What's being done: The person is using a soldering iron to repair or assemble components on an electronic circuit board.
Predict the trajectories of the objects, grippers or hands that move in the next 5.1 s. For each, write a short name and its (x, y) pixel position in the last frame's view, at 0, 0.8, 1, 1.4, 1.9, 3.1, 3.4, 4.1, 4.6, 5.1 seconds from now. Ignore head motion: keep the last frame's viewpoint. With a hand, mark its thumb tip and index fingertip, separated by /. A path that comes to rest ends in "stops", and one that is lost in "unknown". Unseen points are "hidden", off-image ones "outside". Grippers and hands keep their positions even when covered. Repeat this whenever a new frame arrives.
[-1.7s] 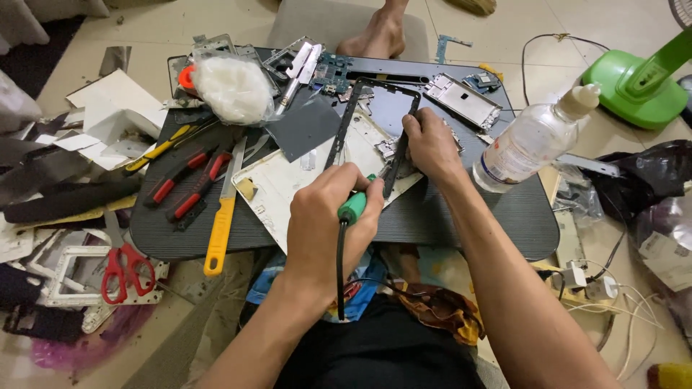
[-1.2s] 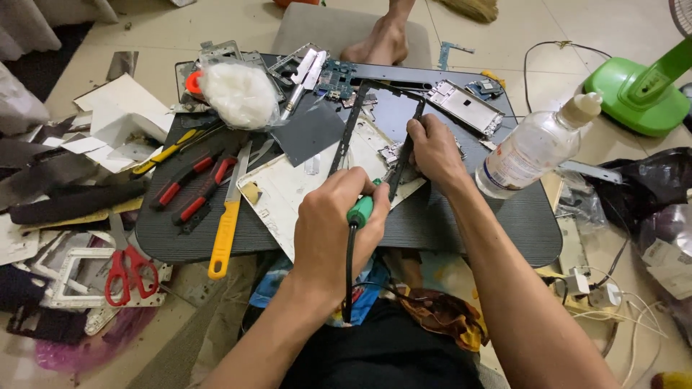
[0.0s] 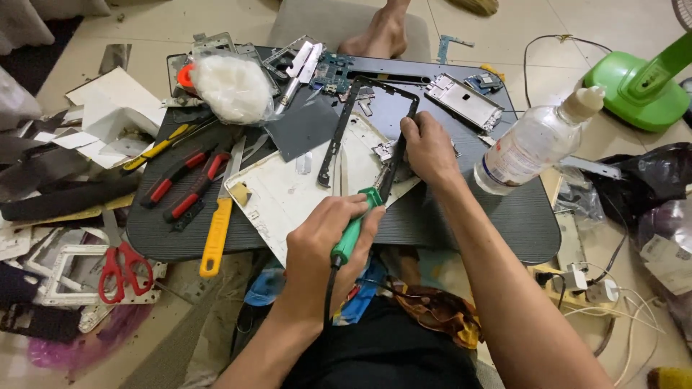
green-handled soldering iron: (354, 230) (335, 234) (336, 231) (337, 230) (350, 217) (319, 199) (311, 203) (333, 218) stops
left hand: (380, 217)/(369, 208) (366, 204)/(357, 209) (365, 201)/(356, 206) (368, 201)/(359, 208) (372, 193)/(359, 206) (318, 178)/(324, 196) (310, 182)/(315, 197) (360, 188)/(353, 203) (359, 191)/(352, 201) (365, 199)/(355, 206)

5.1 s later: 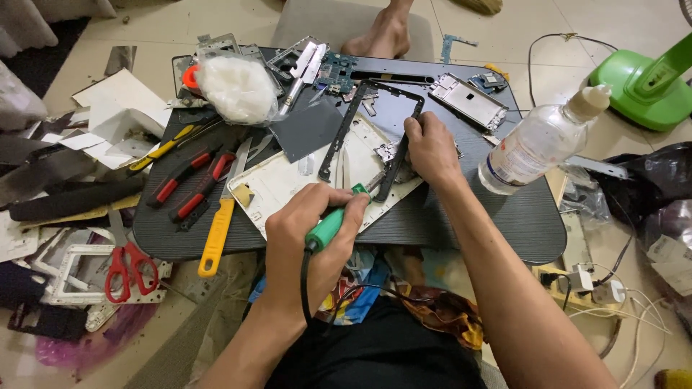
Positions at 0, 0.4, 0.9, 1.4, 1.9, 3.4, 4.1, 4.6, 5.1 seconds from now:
green-handled soldering iron: (336, 220) (338, 225) (333, 235) (334, 226) (339, 216) (357, 212) (359, 209) (314, 193) (319, 214)
left hand: (367, 196)/(357, 204) (367, 211)/(360, 216) (357, 235)/(354, 227) (360, 214)/(356, 214) (364, 201)/(360, 207) (376, 196)/(372, 204) (377, 192)/(374, 203) (313, 177)/(317, 189) (344, 190)/(343, 196)

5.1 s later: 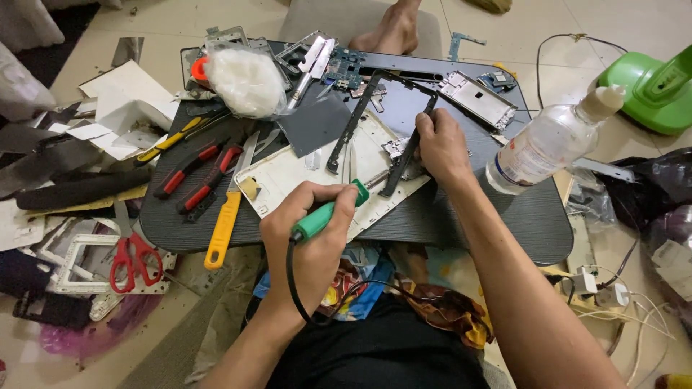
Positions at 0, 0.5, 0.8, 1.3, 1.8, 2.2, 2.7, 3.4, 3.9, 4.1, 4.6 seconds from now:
green-handled soldering iron: (328, 211) (348, 207) (354, 210) (358, 213) (338, 212) (342, 221) (344, 204) (353, 200) (358, 200) (359, 192) (363, 194)
left hand: (353, 186)/(352, 193) (372, 185)/(370, 197) (377, 187)/(373, 202) (381, 189)/(374, 202) (365, 185)/(357, 192) (374, 192)/(366, 195) (373, 183)/(368, 196) (378, 183)/(376, 195) (381, 181)/(377, 200) (382, 174)/(376, 192) (383, 174)/(377, 194)

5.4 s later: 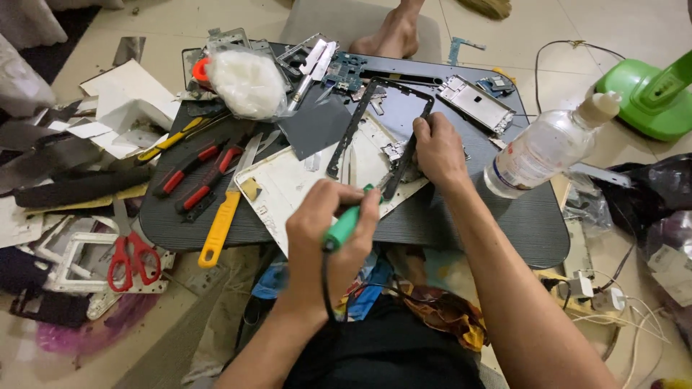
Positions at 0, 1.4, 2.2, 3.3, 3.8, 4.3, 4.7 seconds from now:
green-handled soldering iron: (349, 220) (364, 216) (361, 224) (339, 214) (352, 221) (327, 193) (338, 223)
left hand: (375, 190)/(366, 204) (382, 180)/(374, 206) (388, 208)/(379, 213) (366, 194)/(364, 201) (378, 199)/(370, 211) (348, 175)/(346, 193) (368, 200)/(362, 206)

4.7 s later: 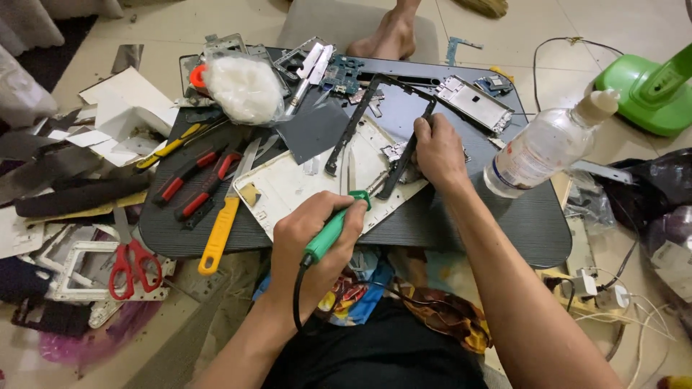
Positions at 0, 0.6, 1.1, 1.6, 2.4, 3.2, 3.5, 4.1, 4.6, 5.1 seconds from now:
green-handled soldering iron: (337, 224) (349, 225) (353, 221) (361, 216) (358, 222) (363, 219) (353, 235) (345, 226) (349, 227) (340, 218)
left hand: (367, 200)/(361, 206) (372, 199)/(368, 215) (371, 195)/(369, 217) (374, 193)/(372, 214) (375, 207)/(366, 219) (380, 204)/(369, 214) (372, 217)/(365, 225) (373, 208)/(363, 213) (373, 209)/(365, 216) (366, 203)/(361, 205)

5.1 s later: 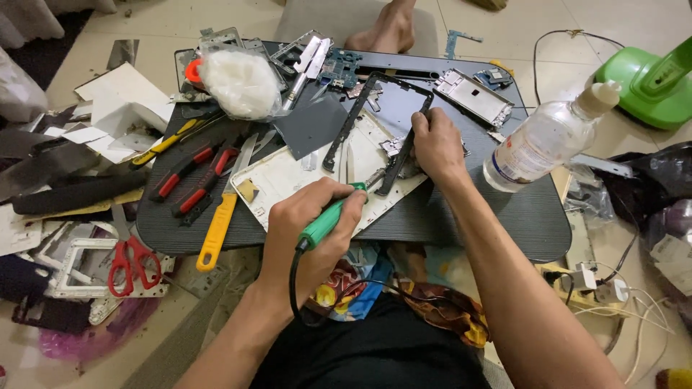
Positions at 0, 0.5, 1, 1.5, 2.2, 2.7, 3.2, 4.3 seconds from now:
green-handled soldering iron: (334, 214) (322, 220) (328, 216) (327, 218) (335, 207) (356, 209) (363, 203) (355, 208)
black U-shaped plastic device frame: (402, 84) (379, 76) (364, 72) (353, 61) (366, 62) (382, 65) (404, 69) (405, 76)
left hand: (360, 199)/(355, 201) (345, 201)/(338, 203) (357, 197)/(341, 198) (342, 198)/(335, 206) (355, 183)/(347, 189) (373, 186)/(367, 192) (385, 179)/(374, 190) (383, 185)/(373, 191)
right hand: (418, 115)/(417, 128) (398, 106)/(400, 121) (387, 98)/(393, 110) (377, 85)/(384, 96) (389, 87)/(393, 97) (405, 95)/(409, 102) (423, 102)/(422, 116) (421, 107)/(423, 120)

